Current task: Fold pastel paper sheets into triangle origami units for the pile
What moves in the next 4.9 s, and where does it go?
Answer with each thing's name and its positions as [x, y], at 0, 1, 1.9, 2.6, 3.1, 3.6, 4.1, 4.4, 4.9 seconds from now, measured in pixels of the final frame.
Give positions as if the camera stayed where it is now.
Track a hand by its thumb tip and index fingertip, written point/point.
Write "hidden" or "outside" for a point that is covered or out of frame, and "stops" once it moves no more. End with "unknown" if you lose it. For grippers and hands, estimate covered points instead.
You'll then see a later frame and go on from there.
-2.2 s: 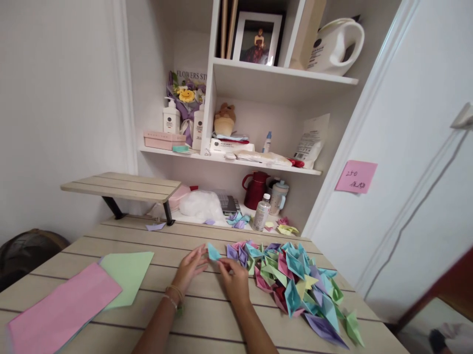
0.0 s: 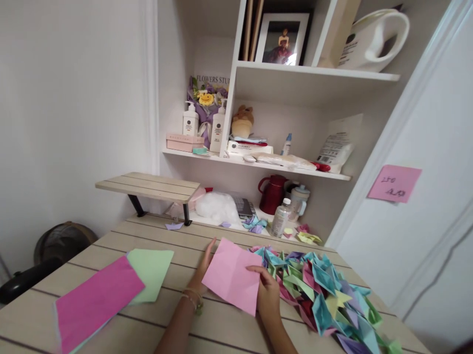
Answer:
light pink paper sheet: [234, 274] [237, 258] [232, 257] [238, 253] [240, 263] [238, 260] [240, 258] [234, 261] [239, 272]
right hand: [255, 278]/[248, 268] [253, 268]/[251, 259] [244, 276]/[244, 273] [246, 273]/[246, 270] [242, 280]/[245, 257] [247, 272]/[246, 271] [250, 269]/[250, 262] [246, 271]/[243, 272] [246, 273]/[241, 275]

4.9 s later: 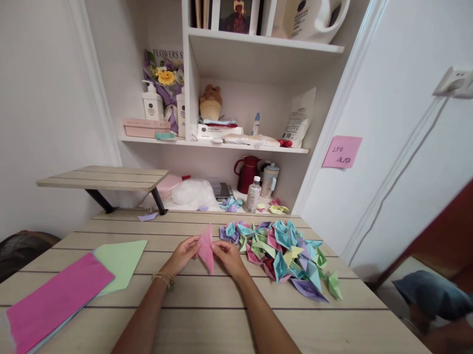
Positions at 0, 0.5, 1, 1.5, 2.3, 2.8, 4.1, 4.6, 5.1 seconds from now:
light pink paper sheet: [206, 248] [209, 252] [211, 257] [202, 252] [206, 248] [205, 249] [204, 243] [204, 244] [210, 245]
right hand: [213, 247]/[210, 250] [212, 255]/[211, 241] [215, 252]/[215, 247] [210, 253]/[209, 251] [211, 253]/[211, 240] [213, 246]/[210, 247] [211, 251]/[208, 239] [211, 252]/[208, 239] [216, 249]/[211, 240]

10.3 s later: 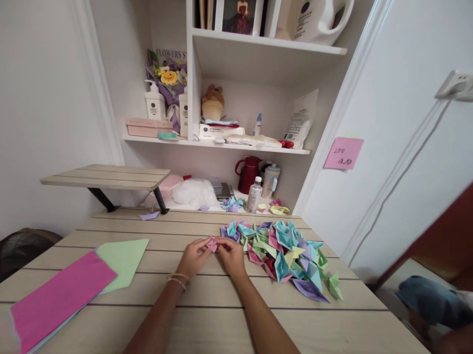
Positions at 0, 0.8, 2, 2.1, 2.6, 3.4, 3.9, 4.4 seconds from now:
left hand: [213, 248]/[215, 239] [212, 247]/[214, 247] [209, 241]/[210, 242] [208, 240]/[210, 240] [211, 249]/[212, 239] [211, 247]/[205, 245] [209, 246]/[207, 242] [199, 236]/[201, 229]
right hand: [219, 246]/[213, 241] [215, 246]/[213, 244] [212, 251]/[211, 251] [213, 250]/[212, 250] [216, 245]/[216, 244] [211, 251]/[215, 237] [211, 250]/[215, 245] [215, 246]/[214, 246]

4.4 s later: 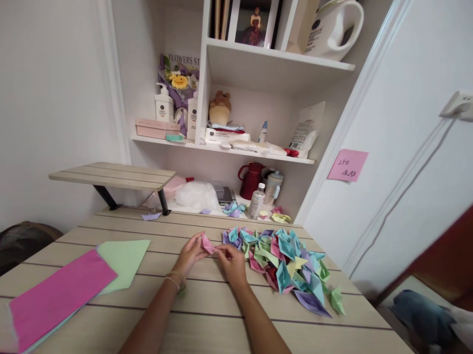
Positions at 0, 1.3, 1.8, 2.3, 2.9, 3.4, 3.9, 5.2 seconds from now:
magenta paper sheet: [61, 294] [55, 298] [76, 290] [208, 249] [208, 239] [214, 234] [206, 239] [212, 236]
left hand: [202, 239]/[204, 233] [202, 241]/[203, 238] [203, 243]/[206, 242] [202, 251]/[201, 235] [200, 241]/[196, 237] [202, 242]/[198, 239] [203, 247]/[206, 243] [207, 244]/[208, 246]
right hand: [218, 251]/[216, 250] [85, 303]/[80, 309] [109, 273]/[104, 281] [226, 256]/[227, 243] [225, 247]/[226, 250] [232, 246]/[228, 241] [217, 255]/[218, 246] [218, 254]/[217, 239]

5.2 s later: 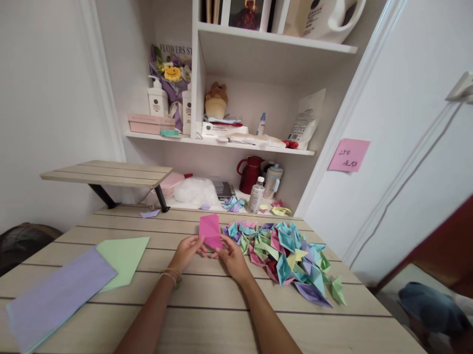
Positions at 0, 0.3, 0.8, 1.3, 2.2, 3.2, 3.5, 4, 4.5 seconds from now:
magenta paper sheet: [210, 231] [204, 226] [211, 235] [210, 235] [212, 235] [212, 247] [212, 250] [214, 253] [205, 253]
left hand: [205, 239]/[206, 242] [201, 237]/[203, 234] [206, 245]/[207, 232] [206, 245]/[205, 232] [207, 242]/[207, 236] [207, 243]/[208, 247] [207, 244]/[208, 249] [207, 243]/[209, 247] [203, 242]/[203, 237]
right hand: [216, 249]/[216, 235] [215, 251]/[221, 230] [217, 247]/[224, 229] [216, 250]/[221, 229] [217, 246]/[220, 242] [216, 250]/[218, 255] [218, 249]/[217, 255] [219, 249]/[216, 244] [215, 257]/[211, 250]

